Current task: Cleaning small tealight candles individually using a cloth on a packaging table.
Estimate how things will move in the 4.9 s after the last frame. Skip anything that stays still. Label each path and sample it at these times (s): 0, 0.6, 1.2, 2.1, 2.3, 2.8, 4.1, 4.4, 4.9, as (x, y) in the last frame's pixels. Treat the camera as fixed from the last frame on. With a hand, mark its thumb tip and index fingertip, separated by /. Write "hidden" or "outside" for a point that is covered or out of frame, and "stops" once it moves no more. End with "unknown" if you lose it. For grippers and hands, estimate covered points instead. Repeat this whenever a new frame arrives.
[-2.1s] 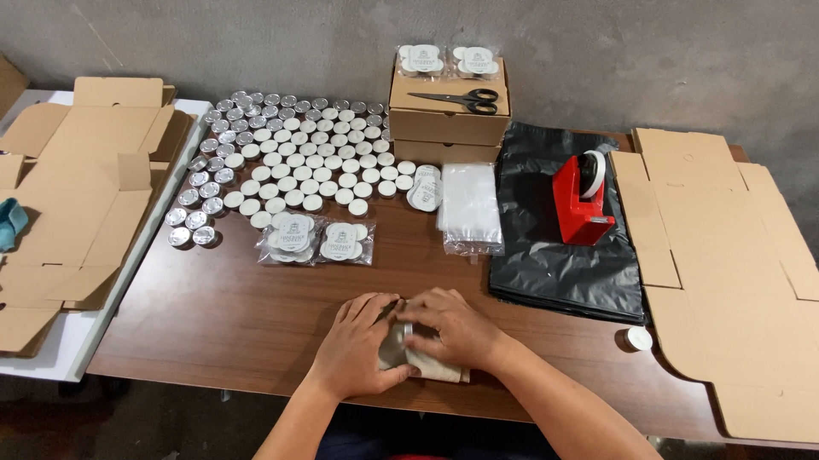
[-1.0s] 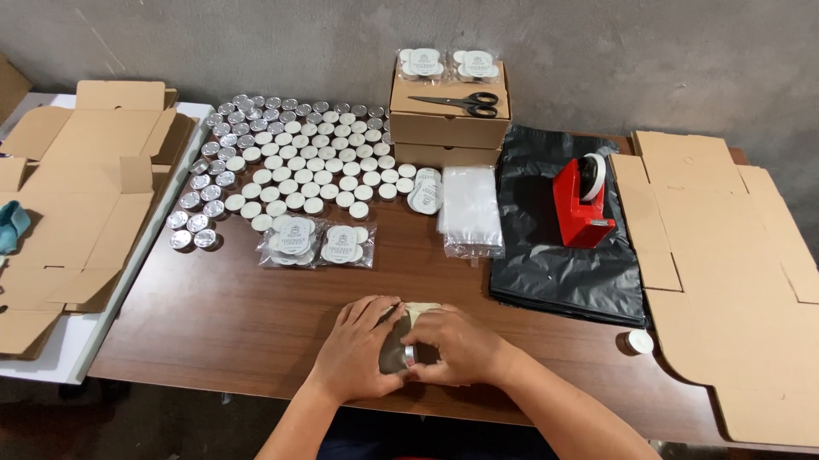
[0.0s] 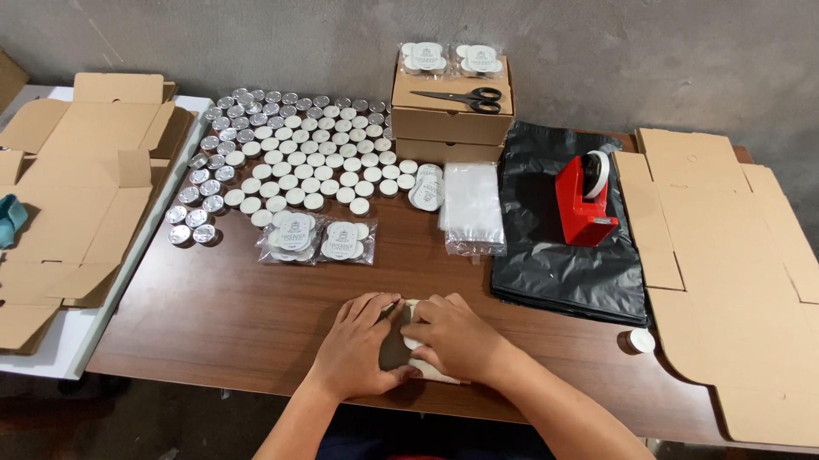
white tealight candle in a silver cup: (415, 340) (435, 349) (410, 336) (409, 346) (412, 331) (412, 332) (426, 308) (412, 324) (411, 320)
right hand: (413, 356)/(410, 336) (442, 360)/(421, 353) (412, 350)/(406, 329) (408, 360)/(410, 342) (408, 347)/(412, 328) (409, 343)/(411, 334) (423, 320)/(426, 305) (420, 332)/(405, 308) (411, 321)/(402, 304)

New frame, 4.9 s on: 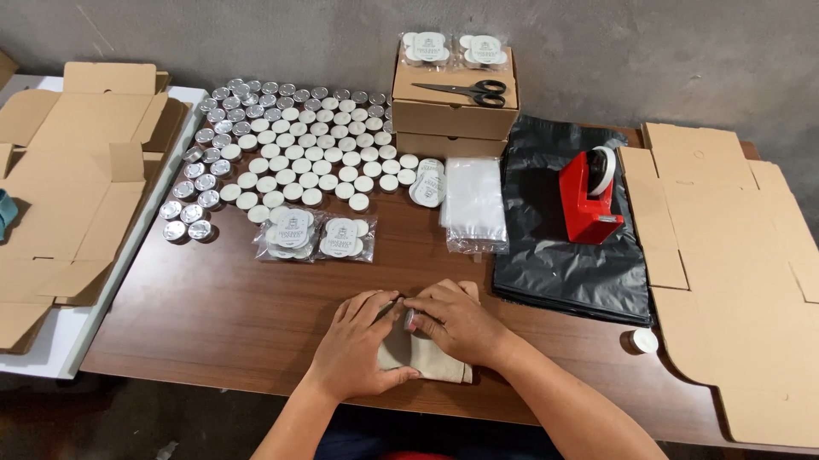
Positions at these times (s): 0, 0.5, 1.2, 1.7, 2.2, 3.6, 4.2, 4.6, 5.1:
white tealight candle in a silver cup: (411, 319) (410, 315) (408, 318) (410, 315) (410, 336) (406, 337) (408, 344) (408, 326) (411, 329)
right hand: (411, 320)/(401, 303) (407, 322)/(404, 308) (407, 329)/(407, 310) (405, 326)/(400, 309) (405, 348)/(407, 329) (404, 351)/(399, 329) (408, 358)/(409, 338) (409, 336)/(405, 320) (408, 335)/(403, 321)

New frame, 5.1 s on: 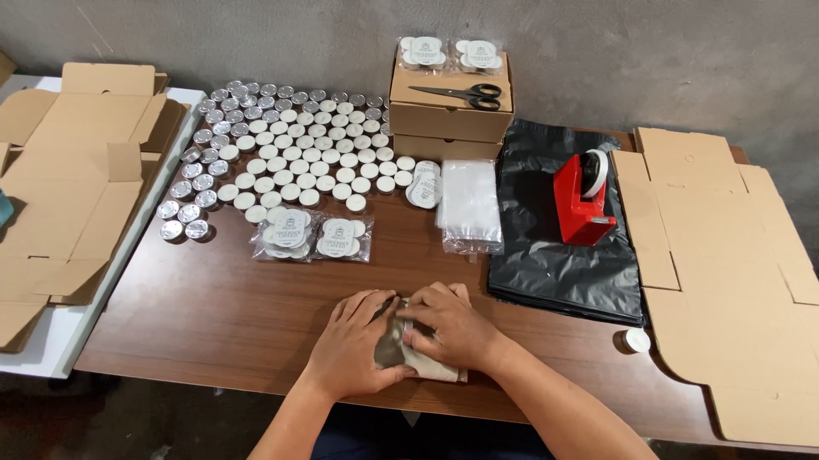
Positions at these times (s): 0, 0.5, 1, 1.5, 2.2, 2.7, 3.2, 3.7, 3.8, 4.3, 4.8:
white tealight candle in a silver cup: (407, 328) (409, 323) (408, 318) (410, 324) (407, 327) (408, 314) (411, 315) (418, 305) (413, 320) (410, 328) (428, 337)
right hand: (404, 334)/(399, 320) (407, 337)/(406, 313) (407, 331)/(406, 308) (409, 342)/(406, 315) (405, 343)/(405, 318) (409, 328)/(407, 307) (408, 332)/(407, 311) (415, 321)/(412, 299) (411, 334)/(403, 313) (412, 344)/(398, 325) (416, 351)/(432, 334)

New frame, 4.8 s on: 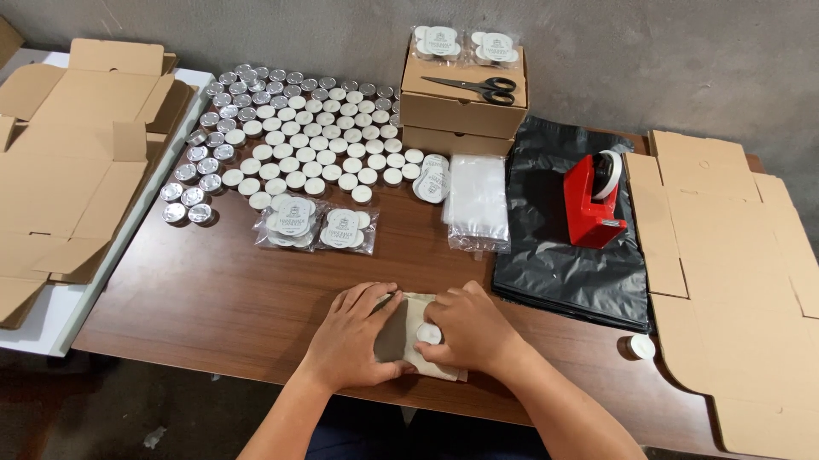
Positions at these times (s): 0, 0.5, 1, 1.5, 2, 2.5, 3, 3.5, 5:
white tealight candle in a silver cup: (429, 333) (409, 324) (409, 316) (414, 311) (412, 311) (406, 329) (406, 343) (412, 321) (403, 338)
right hand: (416, 347)/(433, 330) (409, 343)/(410, 317) (408, 330)/(407, 308) (410, 332)/(409, 301) (408, 317)/(408, 310) (404, 342)/(402, 324) (404, 357)/(405, 335) (407, 341)/(406, 318) (403, 349)/(397, 329)

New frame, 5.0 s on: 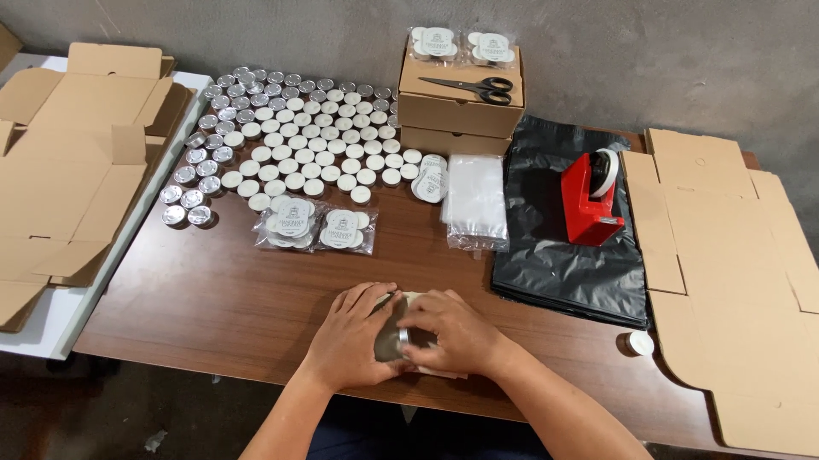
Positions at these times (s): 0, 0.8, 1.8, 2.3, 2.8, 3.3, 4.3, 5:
white tealight candle in a silver cup: (403, 337) (411, 324) (407, 346) (407, 322) (408, 321) (411, 318) (406, 343) (404, 343)
right hand: (403, 349)/(397, 328) (406, 322)/(407, 319) (404, 366)/(400, 339) (405, 346)/(401, 318) (405, 331)/(402, 315) (403, 324)/(399, 320) (404, 354)/(400, 331) (407, 358)/(398, 333)

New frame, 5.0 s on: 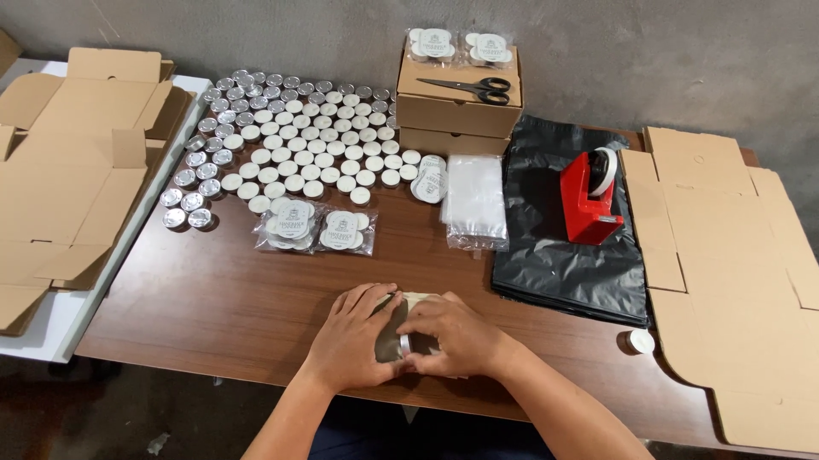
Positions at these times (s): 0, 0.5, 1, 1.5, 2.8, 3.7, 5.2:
white tealight candle in a silver cup: (404, 344) (403, 321) (403, 328) (413, 327) (446, 347) (411, 318) (409, 329)
right hand: (408, 358)/(399, 334) (404, 338)/(398, 315) (405, 341)/(393, 318) (410, 343)/(408, 320) (445, 358)/(437, 345) (404, 329)/(400, 314) (404, 341)/(398, 314)

